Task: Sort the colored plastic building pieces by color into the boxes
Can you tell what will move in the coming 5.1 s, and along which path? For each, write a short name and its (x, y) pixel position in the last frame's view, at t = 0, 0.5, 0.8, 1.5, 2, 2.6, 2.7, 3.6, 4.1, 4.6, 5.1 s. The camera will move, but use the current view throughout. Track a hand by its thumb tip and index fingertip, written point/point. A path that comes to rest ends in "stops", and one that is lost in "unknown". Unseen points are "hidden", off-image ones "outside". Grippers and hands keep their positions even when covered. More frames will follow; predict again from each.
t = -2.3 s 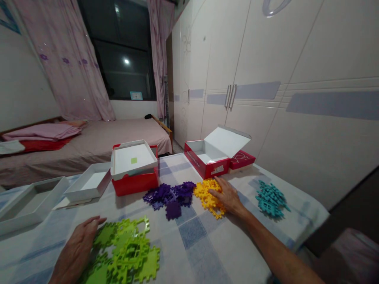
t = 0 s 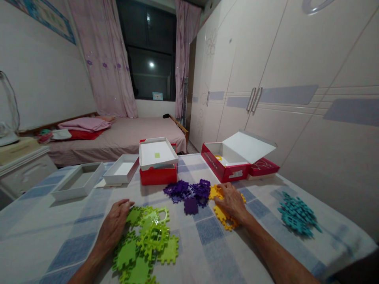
handful of yellow building pieces: (219, 193) (221, 196) (235, 189) (222, 161) (222, 161) (222, 161) (222, 161) hidden hidden hidden hidden
handful of yellow building pieces: (232, 222) (232, 222) (232, 222) (232, 222) (232, 222) (244, 224) (244, 223) (222, 161) stops
right hand: (218, 196)/(217, 188) (221, 199)/(220, 193) (232, 186)/(232, 186) (218, 189)/(219, 184) (236, 198)/(233, 201) (241, 224)/(237, 214) (242, 226)/(237, 213) (238, 189)/(242, 188) (234, 196)/(234, 190) (220, 216)/(219, 202) (224, 218)/(219, 209)

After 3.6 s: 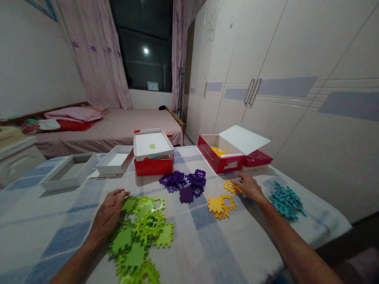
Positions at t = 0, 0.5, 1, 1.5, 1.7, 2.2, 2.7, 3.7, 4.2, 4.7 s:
handful of yellow building pieces: (221, 206) (222, 204) (215, 206) (220, 202) (232, 173) (218, 150) stops
right hand: (233, 180)/(236, 179) (228, 186)/(228, 180) (214, 205)/(214, 191) (218, 206)/(213, 198) (225, 173)/(225, 168) (211, 158)/(209, 155) (186, 165)/(185, 162) (176, 147)/(175, 152) unknown

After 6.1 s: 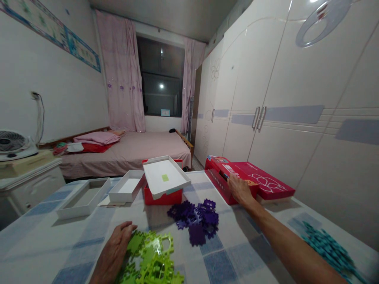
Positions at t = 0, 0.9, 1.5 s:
right hand: (231, 181)/(231, 179) (221, 175)/(224, 174) (220, 175)/(227, 173)

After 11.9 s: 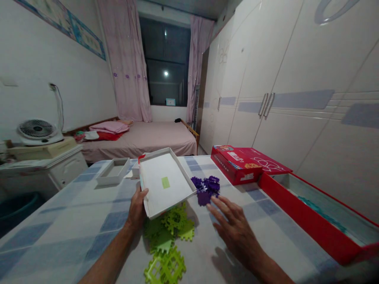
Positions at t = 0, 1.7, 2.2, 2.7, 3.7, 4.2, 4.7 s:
shoebox lid, patterned top and white inside: (166, 182) hidden (324, 199) (309, 202) stops
small white box tray: (136, 170) (136, 170) (136, 170) (136, 170) (166, 167) (258, 215) (258, 215)
left hand: (151, 189)/(151, 186) (148, 183)/(156, 184) (148, 184)/(156, 184) (149, 186)/(151, 185) (177, 184)/(179, 186) (198, 210)/(203, 200) (120, 182)/(123, 182)

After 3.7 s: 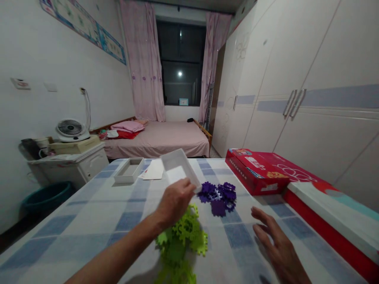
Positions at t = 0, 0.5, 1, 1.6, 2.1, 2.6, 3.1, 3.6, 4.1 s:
small white box tray: (179, 171) (286, 238) (286, 238) (286, 238) (286, 238) (286, 238) (286, 238) (287, 233) (275, 230)
shallow white box tray with gray inside: (129, 170) (129, 170) (130, 169) (159, 192) stops
handful of purple building pieces: (223, 198) (223, 198) (223, 198) (221, 191) (219, 196) (223, 194) (292, 216) (280, 232) (280, 232)
left hand: (191, 190)/(192, 193) (214, 225)/(220, 213) (135, 181)/(138, 182) (159, 209)/(164, 207) (143, 195)/(147, 189) (141, 194)/(145, 192) stops

